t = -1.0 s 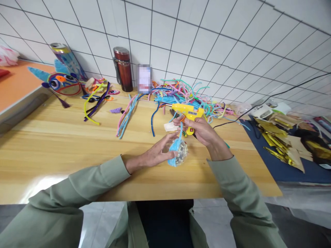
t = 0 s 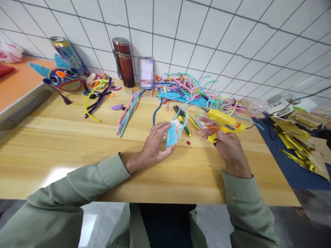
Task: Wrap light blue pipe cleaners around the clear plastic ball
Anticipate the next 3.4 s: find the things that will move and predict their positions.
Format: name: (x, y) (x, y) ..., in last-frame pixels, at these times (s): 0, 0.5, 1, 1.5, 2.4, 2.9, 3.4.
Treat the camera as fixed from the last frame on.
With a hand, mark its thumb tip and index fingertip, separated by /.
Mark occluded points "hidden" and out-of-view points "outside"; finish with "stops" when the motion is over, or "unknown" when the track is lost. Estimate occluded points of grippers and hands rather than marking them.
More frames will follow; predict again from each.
yellow hot glue gun: (222, 121) (205, 128) (207, 136) (198, 141) (195, 141) stops
right hand: (216, 130)/(203, 127) (197, 135)/(190, 134) (198, 142)/(196, 138) (194, 147)/(195, 149) (191, 148)/(191, 144) stops

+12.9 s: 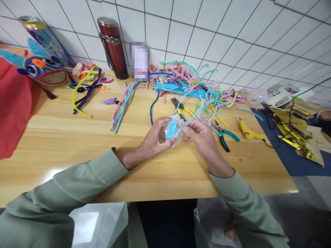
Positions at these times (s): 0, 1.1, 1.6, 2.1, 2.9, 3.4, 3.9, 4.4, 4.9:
right hand: (181, 126)/(183, 129) (175, 125)/(180, 128) (176, 126)/(183, 122) (178, 128)/(177, 127) (179, 129)/(178, 126) (180, 127)/(179, 126) (192, 119)/(190, 123) (192, 118)/(198, 129) (195, 117)/(196, 127)

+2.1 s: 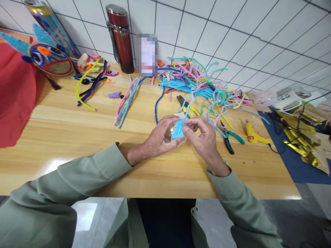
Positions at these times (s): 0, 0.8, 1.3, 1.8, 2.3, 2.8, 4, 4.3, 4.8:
right hand: (184, 126)/(184, 126) (185, 128)/(184, 125) (186, 126)/(185, 124) (200, 118)/(197, 122) (201, 117)/(205, 129) (204, 117)/(203, 127) (200, 120)/(202, 132) (187, 131)/(186, 133) (184, 131)/(183, 133)

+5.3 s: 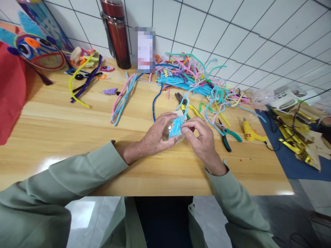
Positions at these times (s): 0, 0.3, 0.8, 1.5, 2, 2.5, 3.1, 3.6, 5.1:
left hand: (177, 138)/(180, 119) (179, 138)/(180, 119) (178, 138)/(180, 119) (178, 138)/(180, 118) (179, 138)/(181, 119) (179, 136)/(181, 119) (178, 134)/(180, 119) (177, 131)/(177, 117) (177, 131)/(176, 116)
right hand: (182, 128)/(181, 131) (182, 129)/(180, 131) (182, 129)/(181, 131) (182, 130)/(180, 130) (182, 130)/(181, 130) (182, 130)/(181, 130) (182, 130)/(181, 131) (179, 137)/(177, 127) (177, 138)/(176, 126)

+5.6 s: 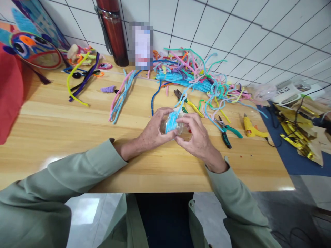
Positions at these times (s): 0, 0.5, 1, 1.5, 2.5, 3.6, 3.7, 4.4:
clear plastic ball with light blue pipe cleaners: (173, 123) (173, 123) (172, 125) (174, 129) stops
left hand: (177, 132)/(175, 113) (175, 129)/(174, 112) (177, 133)/(176, 115) (176, 136)/(180, 119) (176, 138)/(180, 120) (177, 137)/(180, 120) (177, 137)/(180, 119) (176, 137)/(181, 124)
right hand: (176, 134)/(175, 123) (175, 137)/(174, 125) (181, 129)/(178, 129) (183, 125)/(184, 126) (183, 127)/(183, 119) (181, 125)/(180, 117) (181, 124)/(180, 117) (182, 124)/(182, 123)

